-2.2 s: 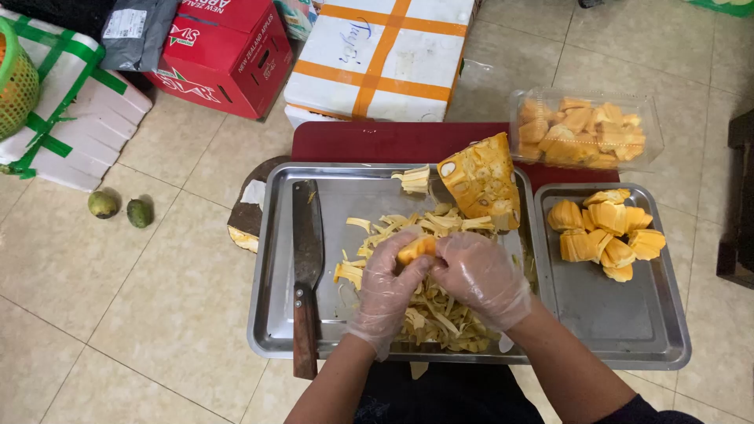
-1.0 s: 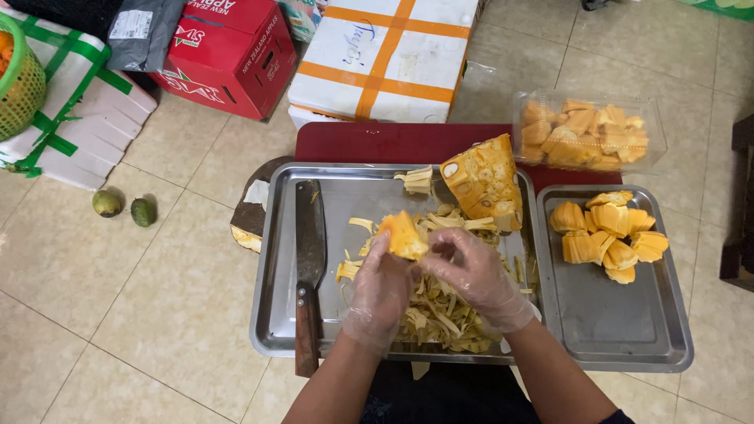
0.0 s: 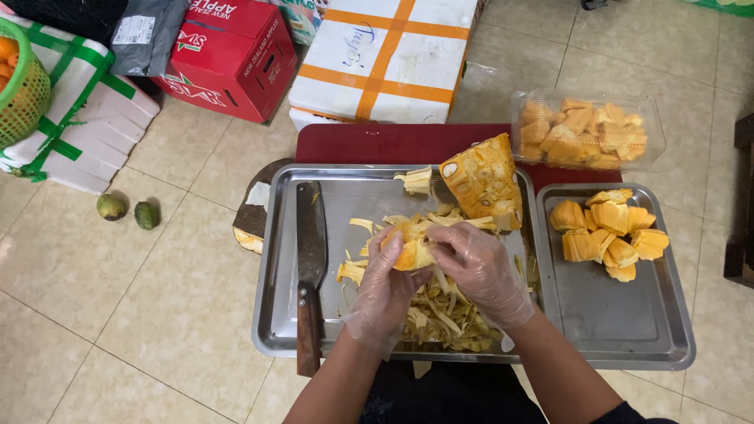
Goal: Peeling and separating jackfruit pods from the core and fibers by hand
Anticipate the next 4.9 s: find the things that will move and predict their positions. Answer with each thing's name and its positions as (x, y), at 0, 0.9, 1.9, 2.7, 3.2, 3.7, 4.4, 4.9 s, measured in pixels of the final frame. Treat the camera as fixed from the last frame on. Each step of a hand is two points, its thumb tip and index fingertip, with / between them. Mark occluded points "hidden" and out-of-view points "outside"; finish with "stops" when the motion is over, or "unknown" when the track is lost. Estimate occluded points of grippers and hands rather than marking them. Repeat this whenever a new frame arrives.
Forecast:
yellow jackfruit pod: (410, 247) (417, 265) (411, 246) (411, 252) (415, 260) (406, 259) (413, 260) (413, 262)
left hand: (397, 234)/(394, 230) (409, 236)/(402, 248) (379, 229)/(400, 226) (384, 233)/(404, 229) (395, 232)/(410, 238) (393, 243)/(395, 236) (403, 252)/(403, 237) (408, 258)/(408, 242)
right hand: (426, 247)/(425, 235) (427, 250)/(436, 258) (445, 235)/(447, 247) (426, 256)/(427, 246) (435, 249)/(431, 251) (459, 241)/(457, 232) (422, 258)/(434, 257) (428, 260)/(433, 258)

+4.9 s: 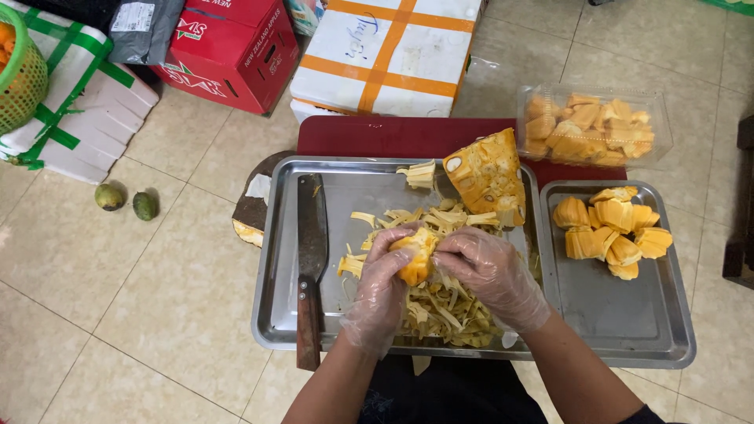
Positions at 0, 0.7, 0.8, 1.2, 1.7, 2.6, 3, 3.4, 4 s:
yellow jackfruit pod: (415, 256) (410, 253) (408, 253) (397, 248) (393, 247) (391, 253) (400, 250) (407, 251) (419, 275)
left hand: (410, 252)/(410, 236) (413, 255)/(402, 241) (409, 254)/(399, 241) (373, 245)/(381, 233) (375, 238)/(389, 229) (376, 239)/(391, 237) (390, 233)/(394, 238) (395, 236)/(396, 241) (407, 261)/(421, 250)
right hand: (430, 255)/(435, 252) (427, 248)/(431, 256) (424, 244)/(429, 254) (452, 246)/(450, 241) (446, 255)/(450, 250) (465, 240)/(472, 243) (418, 257)/(420, 247) (421, 250)/(426, 251) (459, 224)/(463, 224)

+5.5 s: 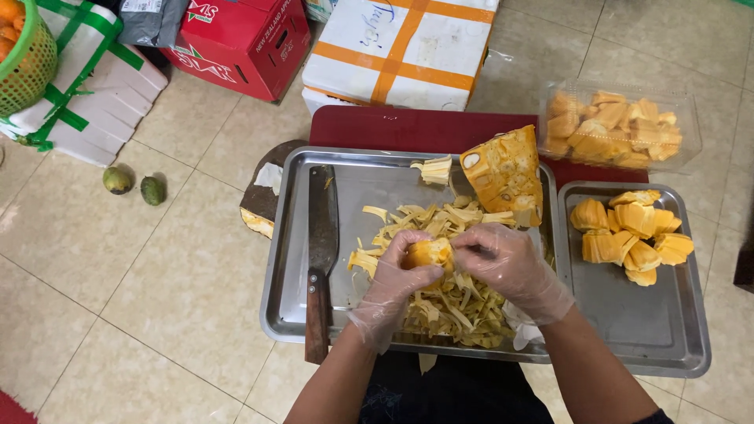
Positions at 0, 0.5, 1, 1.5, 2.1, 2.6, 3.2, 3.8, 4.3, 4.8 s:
yellow jackfruit pod: (430, 254) (430, 260) (434, 266) (434, 269) (436, 270) (432, 263) (423, 254) (415, 252) (417, 248) (412, 242)
left hand: (445, 271)/(429, 241) (449, 278)/(434, 243) (447, 285)/(436, 249) (438, 284)/(438, 249) (444, 289)/(440, 256) (440, 279)/(431, 247) (431, 265)/(419, 236) (402, 255)/(402, 233) (425, 256)/(407, 233) (415, 251)/(398, 229)
right hand: (450, 246)/(454, 247) (450, 249)/(457, 253) (454, 261)/(462, 258) (458, 262)/(463, 260) (462, 259)/(462, 265) (468, 254)/(466, 251) (475, 254)/(476, 244) (461, 255)/(464, 256) (451, 251)/(461, 259) (472, 244)/(493, 261)

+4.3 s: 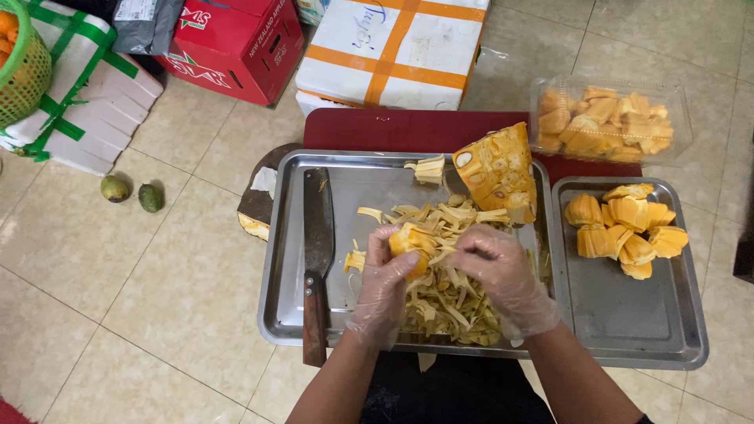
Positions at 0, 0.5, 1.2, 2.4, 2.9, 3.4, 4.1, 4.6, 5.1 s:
yellow jackfruit pod: (412, 247) (407, 242) (419, 247) (416, 251) (420, 258) (412, 268) (412, 255) (415, 251) (433, 253)
left hand: (420, 255)/(402, 233) (411, 250)/(394, 229) (439, 270)/(414, 231) (398, 239)/(418, 218) (411, 251)/(420, 231) (390, 252)/(424, 236) (384, 244)/(408, 234) (395, 240)/(408, 227) (416, 275)/(429, 222)
right hand: (446, 250)/(456, 257) (467, 242)/(489, 258) (435, 255)/(440, 259) (449, 240)/(458, 255) (437, 258)/(441, 256) (474, 235)/(484, 239) (448, 262)/(476, 267) (440, 265)/(449, 236) (446, 276)/(451, 231)

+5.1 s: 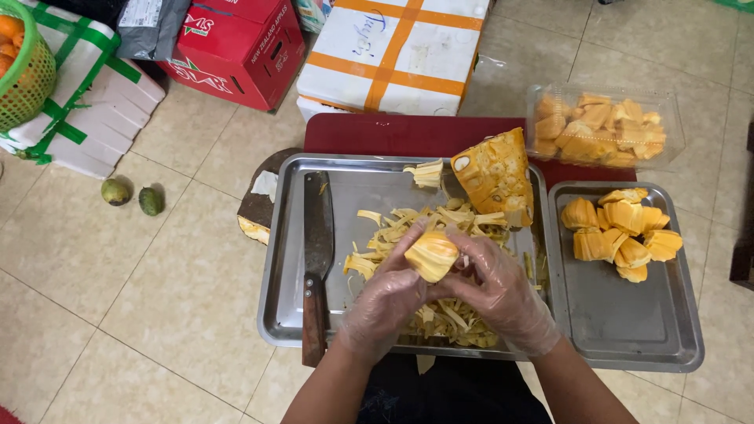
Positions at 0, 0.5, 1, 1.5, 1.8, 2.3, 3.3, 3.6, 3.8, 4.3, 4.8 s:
left hand: (415, 274)/(428, 223) (450, 278)/(437, 234) (423, 264)/(423, 217) (401, 247)/(400, 215) (439, 283)/(420, 216) (448, 288)/(429, 235) (445, 287)/(414, 238) (448, 287)/(419, 244) (447, 274)/(421, 252) (452, 288)/(417, 253) (442, 281)/(426, 257)
right hand: (444, 277)/(449, 233) (442, 270)/(434, 260) (487, 258)/(483, 247) (451, 256)/(450, 250) (457, 258)/(456, 254) (450, 269)/(449, 260) (453, 272)/(453, 261) (456, 269)/(457, 261) (461, 266)/(457, 267) (470, 267)/(463, 273) (460, 270)/(465, 262)

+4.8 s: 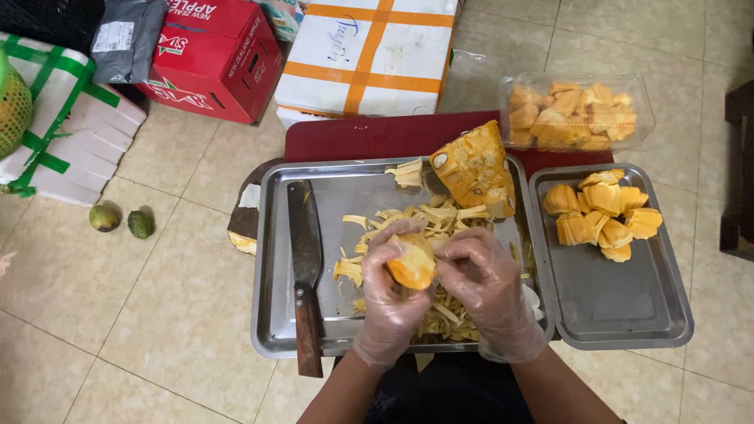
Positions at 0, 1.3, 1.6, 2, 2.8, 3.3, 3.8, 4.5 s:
yellow jackfruit pod: (411, 260) (376, 232) (389, 236) (409, 241) (428, 256) (426, 255) (434, 262) (447, 267)
left hand: (423, 277)/(402, 255) (358, 230)/(363, 223) (378, 229)/(370, 215) (425, 269)/(392, 228) (447, 280)/(421, 256) (448, 278)/(416, 257) (449, 278)/(424, 271) (452, 292)/(459, 297)
right hand: (441, 264)/(444, 256) (445, 285)/(448, 287) (456, 255)/(465, 261) (446, 242)/(449, 238) (460, 249)/(457, 255) (457, 251)/(456, 253) (466, 249)/(463, 257) (474, 264)/(476, 262)

